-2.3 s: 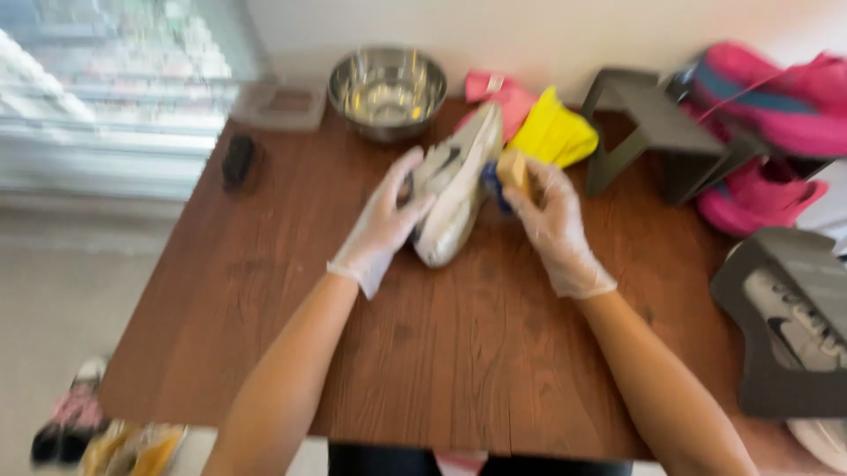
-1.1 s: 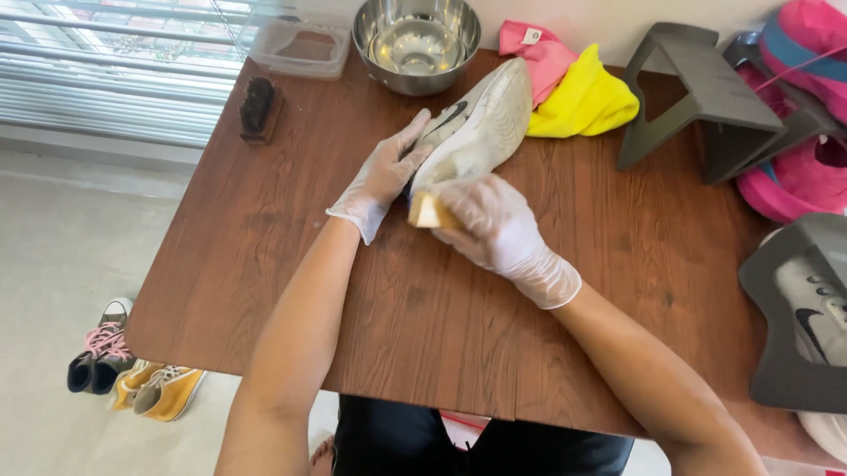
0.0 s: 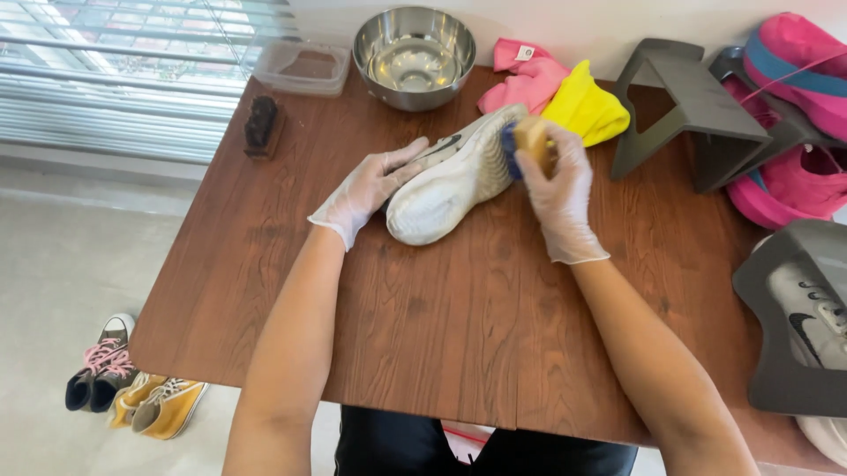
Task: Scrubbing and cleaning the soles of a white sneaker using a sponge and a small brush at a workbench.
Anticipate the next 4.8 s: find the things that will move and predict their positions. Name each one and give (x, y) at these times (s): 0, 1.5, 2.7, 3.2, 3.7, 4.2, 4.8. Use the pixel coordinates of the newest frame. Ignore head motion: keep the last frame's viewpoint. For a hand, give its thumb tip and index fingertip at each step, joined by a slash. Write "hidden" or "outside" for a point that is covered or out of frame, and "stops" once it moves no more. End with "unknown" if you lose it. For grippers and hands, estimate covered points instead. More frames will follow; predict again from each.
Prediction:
wooden brush with blue bristles: (527, 145) (460, 212) (463, 214) (461, 215) (476, 188) (544, 131) (424, 237)
right hand: (519, 153)/(547, 128) (452, 230)/(466, 190) (454, 230)/(463, 192) (456, 228)/(465, 187) (469, 205)/(487, 169) (535, 141)/(565, 117) (425, 245)/(438, 211)

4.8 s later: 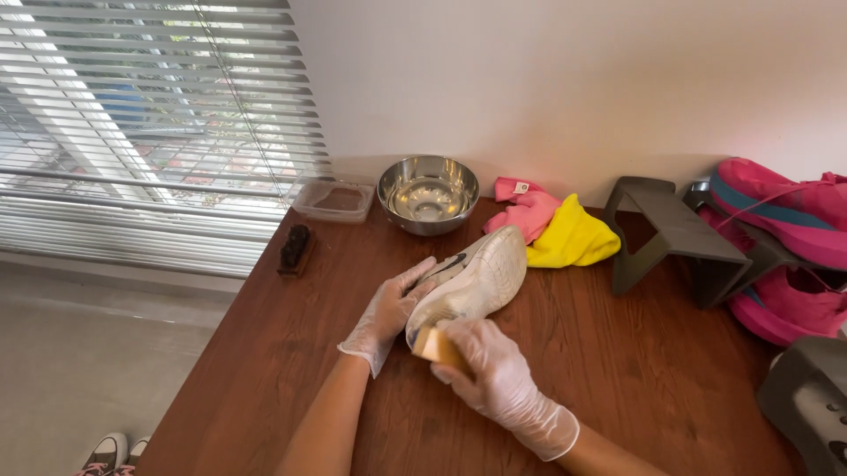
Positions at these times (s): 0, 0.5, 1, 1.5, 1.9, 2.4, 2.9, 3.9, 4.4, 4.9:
wooden brush with blue bristles: (439, 349) (428, 345) (454, 327) (460, 317) (442, 348) (477, 321) (448, 363) (457, 338) (488, 320) (499, 294)
left hand: (436, 283)/(434, 262) (436, 282)/(435, 263) (440, 281)/(443, 266) (441, 280)/(446, 270) (445, 285)/(450, 274) (450, 281)/(454, 274) (451, 282)/(458, 273) (446, 280)/(453, 274) (432, 269)/(435, 265) (427, 262)/(431, 245)
right hand: (440, 358)/(452, 325) (436, 352)/(442, 312) (456, 336)/(465, 303) (462, 342)/(470, 295) (450, 353)/(444, 319) (474, 337)/(474, 306) (450, 365)/(440, 346) (454, 347)/(450, 322) (485, 336)/(501, 301) (499, 311)/(515, 267)

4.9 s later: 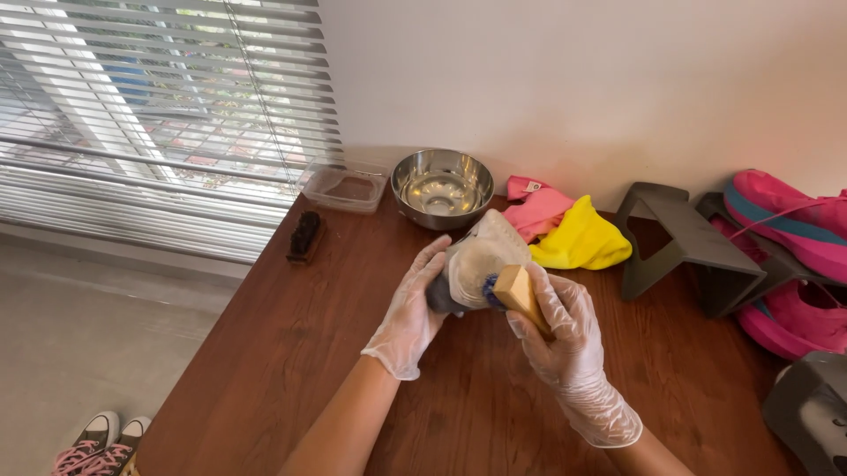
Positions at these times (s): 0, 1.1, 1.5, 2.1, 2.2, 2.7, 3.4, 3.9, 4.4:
wooden brush with blue bristles: (516, 292) (478, 358) (508, 333) (474, 361) (503, 330) (495, 338) (524, 313) (490, 344) (520, 308)
left hand: (442, 255)/(446, 238) (483, 292)/(490, 272) (477, 283)/(482, 268) (486, 290)/(490, 279) (488, 289)/(493, 277) (488, 295)/(493, 282) (484, 291)/(489, 280) (491, 290)/(489, 278) (482, 279)/(481, 269)
right hand: (515, 309)/(535, 267) (480, 364)/(491, 341) (505, 340)/(514, 318) (489, 367)/(492, 345) (504, 346)/(521, 317) (494, 347)/(514, 324) (509, 332)/(538, 297) (495, 356)/(502, 323) (513, 331)/(535, 289)

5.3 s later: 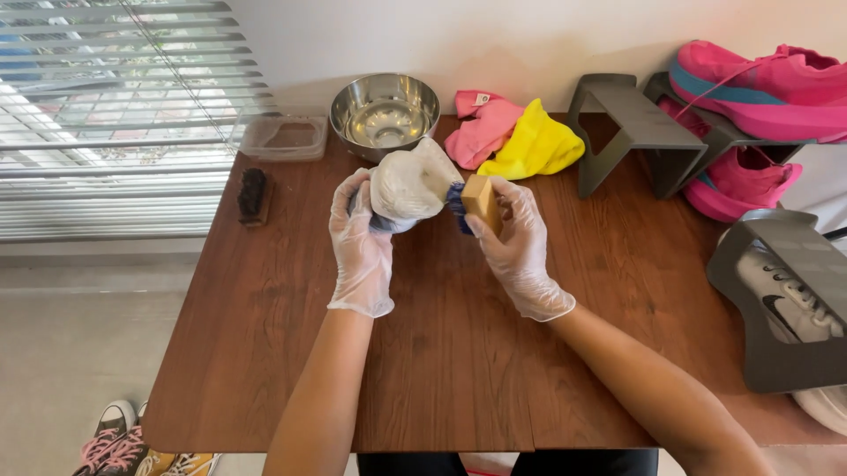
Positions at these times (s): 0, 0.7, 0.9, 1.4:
white sneaker with black swoosh: (412, 185) (426, 199) (421, 208) (425, 208)
wooden brush with blue bristles: (475, 205) (440, 229) (459, 203) (450, 203)
left hand: (370, 181)/(371, 177) (379, 191)/(379, 191) (371, 196)/(371, 198) (383, 201)/(381, 208)
right hand: (468, 219)/(495, 181) (434, 251)/(451, 201) (453, 222)/(465, 183) (448, 219)/(447, 187)

